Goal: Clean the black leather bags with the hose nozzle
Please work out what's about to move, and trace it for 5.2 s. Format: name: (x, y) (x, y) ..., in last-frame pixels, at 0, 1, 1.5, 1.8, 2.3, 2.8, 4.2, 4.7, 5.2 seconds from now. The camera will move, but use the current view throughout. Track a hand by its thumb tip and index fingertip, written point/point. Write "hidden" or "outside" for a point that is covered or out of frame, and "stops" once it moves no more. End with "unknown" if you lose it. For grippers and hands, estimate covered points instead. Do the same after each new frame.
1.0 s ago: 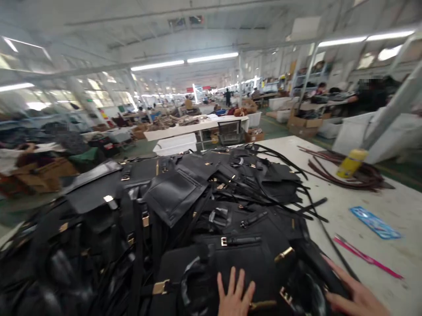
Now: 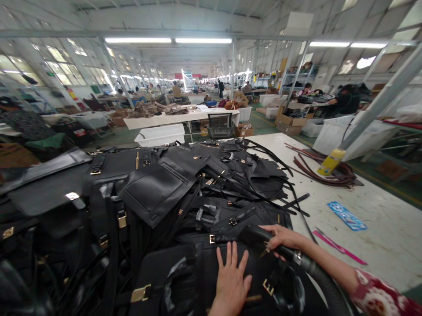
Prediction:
black vacuum hose nozzle: (264, 239) (232, 248) (205, 239) (288, 267) outside (282, 296) (261, 254) (251, 229) (312, 260)
black leather bag panel with gold zipper: (223, 281) (223, 281) (223, 281) (221, 270) (221, 275) (222, 277) hidden hidden (148, 272)
right hand: (271, 249)/(253, 228) (244, 269)/(223, 243) (207, 255)/(198, 228) (294, 291)/(285, 250) outside/(290, 304) outside/(276, 280) (262, 271)/(255, 238) (248, 235)/(246, 214) (317, 280)/(314, 249)

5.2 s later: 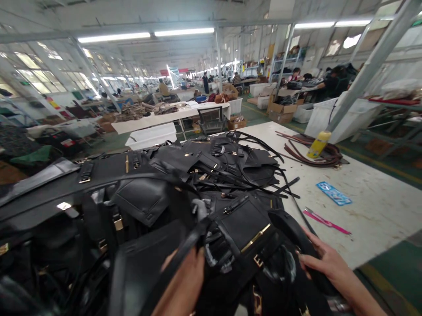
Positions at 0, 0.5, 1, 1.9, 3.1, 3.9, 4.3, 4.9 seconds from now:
black vacuum hose nozzle: (297, 237) (284, 264) (245, 255) (235, 212) (246, 219) (232, 225) (226, 225) (206, 237)
black leather bag panel with gold zipper: (150, 268) (201, 260) (199, 269) (198, 258) (225, 248) (229, 259) (238, 250) (250, 240)
left hand: (205, 259)/(200, 243) (221, 269)/(223, 247) (235, 284)/(234, 260) (218, 267)/(222, 267) (221, 220)/(224, 220) (224, 223)/(225, 222) unknown
right hand: (300, 254)/(299, 228) (299, 299)/(283, 251) (261, 287)/(244, 247) (233, 223)/(234, 203) (243, 233)/(246, 207) (236, 250)/(234, 215) (237, 229)/(237, 215) (306, 211)/(308, 209)

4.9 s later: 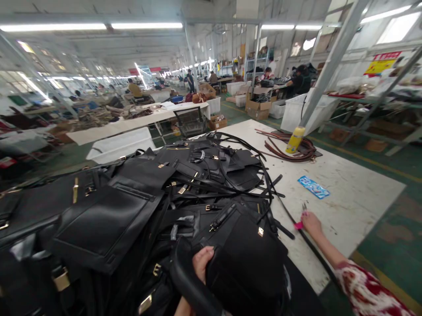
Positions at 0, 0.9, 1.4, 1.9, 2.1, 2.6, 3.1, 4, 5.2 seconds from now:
black vacuum hose nozzle: (188, 277) (188, 277) (188, 277) (188, 277) (188, 277) (188, 277) (188, 277) (188, 277) (235, 257)
black leather bag panel with gold zipper: (241, 276) (230, 293) (231, 294) (232, 293) (234, 290) (234, 290) (234, 289) (239, 278) (223, 301)
pink thread snips: (303, 217) (230, 249) (225, 249) (222, 249) (234, 240) (226, 246) (229, 244) (304, 213) (304, 220)
left hand: (214, 252)/(218, 252) (211, 256)/(218, 254) (212, 255)/(218, 253) (211, 255)/(218, 254) (212, 255)/(218, 253) (212, 255)/(219, 251) (213, 253)/(219, 249) (212, 250)/(217, 249) (203, 245)/(214, 249)
right hand: (295, 214)/(296, 211) (231, 255)/(225, 248) (225, 256)/(219, 248) (223, 252)/(219, 253) (232, 246)/(227, 245) (228, 252)/(222, 248) (230, 248)/(225, 245) (300, 207)/(302, 202) (250, 303)/(237, 245)

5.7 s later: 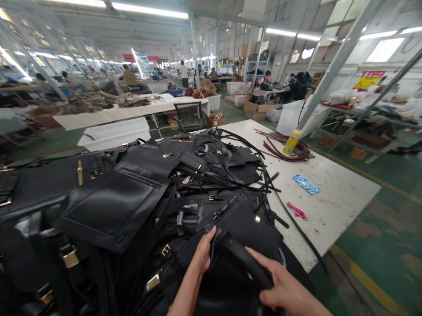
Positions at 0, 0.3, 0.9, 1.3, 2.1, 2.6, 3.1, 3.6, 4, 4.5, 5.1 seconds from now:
black vacuum hose nozzle: (243, 258) (246, 261) (281, 284) (295, 281) (227, 242) (220, 237) (209, 278) outside outside (212, 267) outside
black leather bag panel with gold zipper: (228, 283) (228, 285) (212, 277) (213, 277) (210, 276) (206, 282) (200, 295) (207, 294) (208, 286) (201, 280) (213, 263)
left hand: (217, 227)/(225, 232) (220, 229)/(226, 236) (209, 215)/(207, 219) (209, 219)/(207, 217) (203, 223)/(202, 214) (202, 225)/(203, 216) outside/(152, 303) outside outside/(161, 315) (161, 258)/(166, 253) outside
right hand: (265, 299)/(242, 247) (270, 304)/(247, 250) outside/(279, 272) outside/(294, 273) (235, 273)/(225, 230) (229, 266)/(224, 226) unknown

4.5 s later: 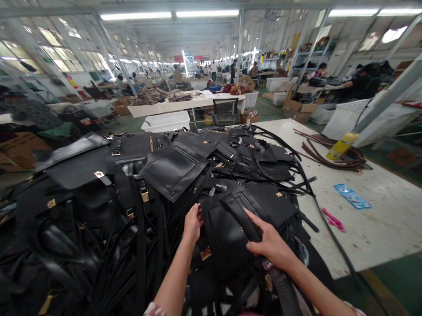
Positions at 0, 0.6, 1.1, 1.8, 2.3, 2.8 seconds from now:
black vacuum hose nozzle: (241, 218) (255, 273) (249, 261) (271, 251) (293, 228) (337, 235)
black leather bag panel with gold zipper: (228, 233) (238, 227) (239, 224) (241, 223) (245, 217) (212, 141)
left hand: (201, 207)/(203, 207) (222, 256)/(223, 265) (229, 258)/(228, 254) (228, 231)/(227, 232) (235, 220)/(233, 221) (239, 153)/(235, 154)
right hand: (250, 246)/(242, 210) (287, 315)/(252, 263) (277, 302)/(246, 251) (289, 286)/(269, 241) (306, 255)/(296, 221) (342, 258)/(345, 236)

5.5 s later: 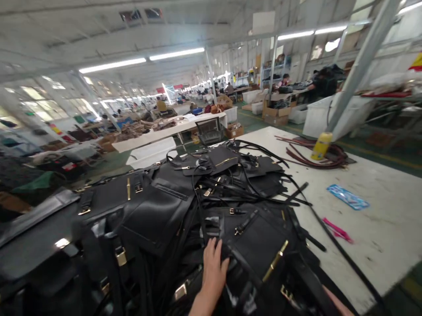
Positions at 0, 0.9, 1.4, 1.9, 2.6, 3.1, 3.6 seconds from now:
black vacuum hose nozzle: hidden (231, 257) (233, 268) (271, 219) (312, 223) (317, 248) (323, 256)
left hand: (226, 263)/(226, 244) outside/(221, 296) outside/(222, 295) unknown

